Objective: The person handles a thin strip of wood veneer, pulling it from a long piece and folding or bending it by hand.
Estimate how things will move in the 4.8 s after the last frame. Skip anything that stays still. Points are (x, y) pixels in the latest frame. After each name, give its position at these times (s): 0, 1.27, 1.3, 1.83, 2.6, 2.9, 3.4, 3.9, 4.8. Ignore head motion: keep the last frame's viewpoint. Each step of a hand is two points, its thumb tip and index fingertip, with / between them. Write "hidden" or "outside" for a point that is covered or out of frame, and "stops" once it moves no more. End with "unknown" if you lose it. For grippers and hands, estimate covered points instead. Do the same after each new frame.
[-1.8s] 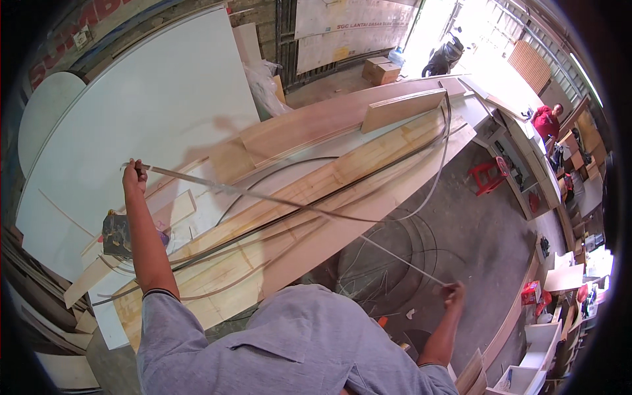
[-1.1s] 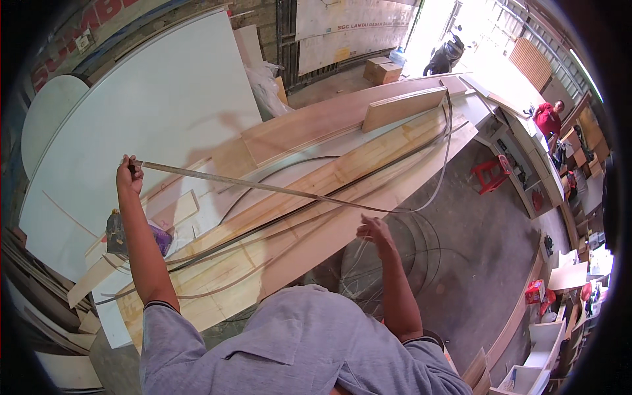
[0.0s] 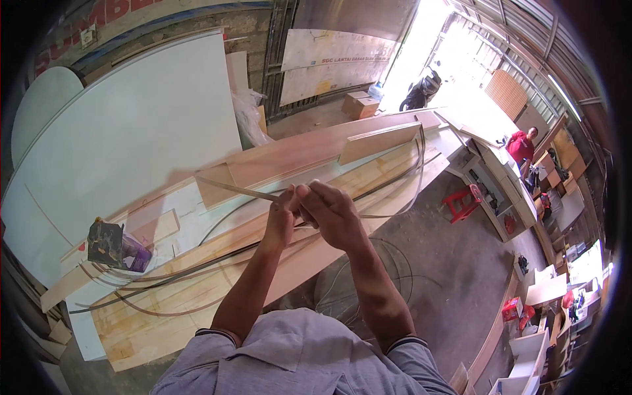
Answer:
long thin wood veneer strip: (259, 195) (230, 192) (230, 193) (222, 221) (251, 265) (242, 251) (240, 243) (294, 198) (305, 213)
clear protective film strip: hidden (435, 254) (435, 254) (435, 278) (394, 318) (400, 304) (363, 314) (339, 272) (395, 237)
left hand: (287, 183)/(307, 188) (174, 158)/(183, 169) (172, 159)/(182, 170) (154, 180)/(164, 190) (296, 280)/(296, 264) (280, 274)/(279, 272) (287, 257)/(282, 255) (284, 199)/(281, 197) (284, 207)/(282, 206)
right hand: (303, 186)/(298, 206) (526, 257)/(518, 265) (528, 257)/(520, 264) (523, 267)/(515, 273) (489, 284)/(478, 296) (491, 293)/(482, 298) (428, 339)/(429, 339) (449, 280)/(448, 281) (410, 240)/(409, 240)

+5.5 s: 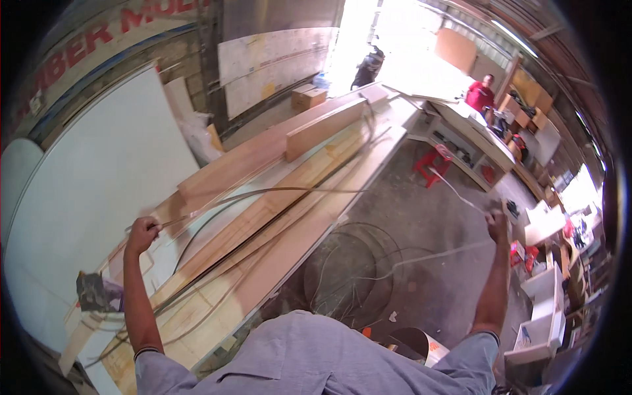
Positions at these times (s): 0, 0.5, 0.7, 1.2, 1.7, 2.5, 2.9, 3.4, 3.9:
long thin wood veneer strip: (212, 207) (191, 222) (197, 237) (199, 258) (288, 258) (288, 273) (289, 272) (227, 270) (234, 266)
clear protective film strip: (464, 200) (449, 251) hidden hidden hidden hidden hidden hidden hidden
left hand: (160, 223)/(159, 228) (160, 229)/(161, 231) (164, 238)/(164, 238) (151, 261)/(153, 260) (278, 261)/(276, 263) (279, 274)/(279, 276) (281, 276)/(280, 278) (289, 275)/(289, 277) (302, 268)/(299, 271)
right hand: (484, 215)/(488, 215) (467, 228)/(476, 218) (336, 225)/(335, 205) (298, 244)/(294, 246) (309, 256)/(305, 254) (303, 270)/(298, 269) (304, 269)/(301, 268) (315, 270)/(304, 267) (316, 265)/(307, 261)

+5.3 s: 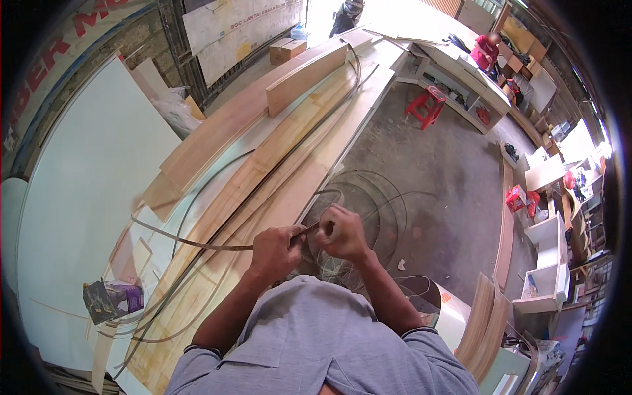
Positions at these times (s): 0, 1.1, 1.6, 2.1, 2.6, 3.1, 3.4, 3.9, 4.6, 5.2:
long thin wood veneer strip: (237, 248) (238, 251) (244, 250) (245, 256) (242, 258) (242, 263) (232, 263) (236, 260) (311, 199) (265, 223)
left hand: (303, 236)/(305, 229) (302, 238)/(305, 230) (306, 234)/(308, 224) (304, 240)/(307, 230) (304, 238)/(304, 228) (303, 249)/(307, 237) (296, 245)/(300, 237) (295, 231)/(297, 221) (295, 212)/(296, 207) (248, 241)/(253, 237)
right hand: (323, 227)/(327, 224) (318, 226)/(314, 221) (316, 225)/(317, 219) (320, 226)/(323, 225) (314, 230)/(316, 224) (318, 235)/(324, 231) (339, 225)/(337, 225) (311, 215)/(316, 202) (400, 137)/(401, 137) (493, 140)/(494, 139)

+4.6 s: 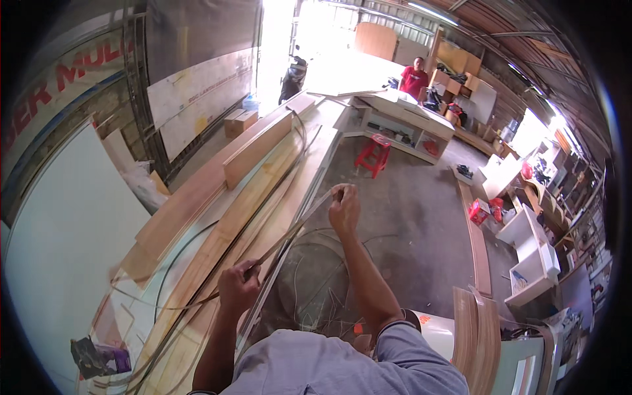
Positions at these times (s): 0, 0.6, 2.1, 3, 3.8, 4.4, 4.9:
long thin wood veneer strip: (269, 254) (234, 280) (210, 309) (206, 290) (208, 287) (216, 287) (225, 265)
left hand: (257, 266)/(258, 262) (222, 295)/(226, 292) (270, 298)/(266, 294) (264, 283)/(266, 283) (265, 276)/(268, 274) (271, 272)/(272, 270) (281, 241)/(279, 241)
right hand: (336, 189)/(337, 189) (427, 168)/(428, 166) (287, 289)/(284, 287) (292, 282)/(289, 280) (297, 269)/(293, 273) (299, 259)/(297, 264) (311, 236)/(307, 230)

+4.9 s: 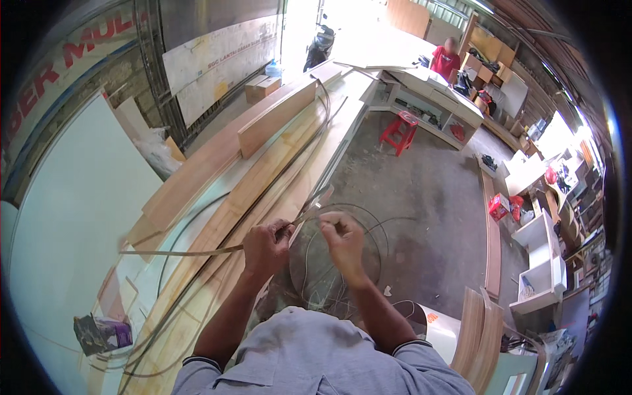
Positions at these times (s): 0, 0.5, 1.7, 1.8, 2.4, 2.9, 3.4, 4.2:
long thin wood veneer strip: (227, 250) (228, 249) (230, 259) (230, 259) (230, 256) (231, 256) (232, 260) (242, 267)
left hand: (291, 226)/(289, 226) (287, 222)/(284, 220) (290, 249)/(293, 244) (289, 249)/(293, 244) (292, 246)/(291, 244) (292, 247)/(291, 246) (294, 250)/(294, 248) (300, 250)/(303, 241)
right hand: (326, 223)/(322, 215) (314, 219)/(308, 207) (308, 242)/(300, 236) (309, 243)/(300, 236) (309, 242)/(299, 238) (309, 241)/(300, 239) (312, 242)/(302, 240) (316, 243)/(316, 233)

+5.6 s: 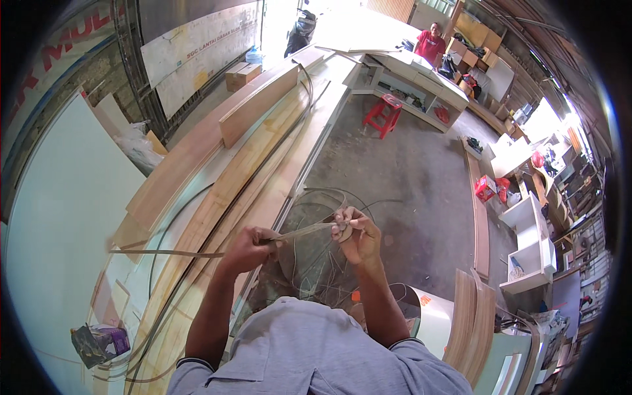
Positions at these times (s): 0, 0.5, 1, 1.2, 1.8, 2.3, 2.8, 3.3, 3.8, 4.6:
long thin wood veneer strip: (210, 256) (263, 240) (250, 239) (248, 237) (239, 235) (221, 239) (219, 266) (424, 280) (271, 239) (226, 217)
clear protective film strip: (318, 226) (362, 211) (411, 191) (432, 181) (459, 175) (470, 189) (495, 219) (506, 222) (471, 215) hidden
left hand: (280, 242)/(282, 242) (250, 247)/(254, 249) (228, 248)/(232, 250) (223, 248)/(228, 249) (210, 246)/(214, 247) (185, 247)/(189, 248) (184, 268)/(190, 266) (418, 277)/(417, 272) (353, 223)/(347, 229) (286, 204)/(285, 211)
right hand: (357, 219)/(350, 219) (414, 203)/(409, 201) (468, 187)/(465, 186) (489, 179)/(487, 176) (541, 167)/(538, 166) (570, 175)/(568, 171) unknown

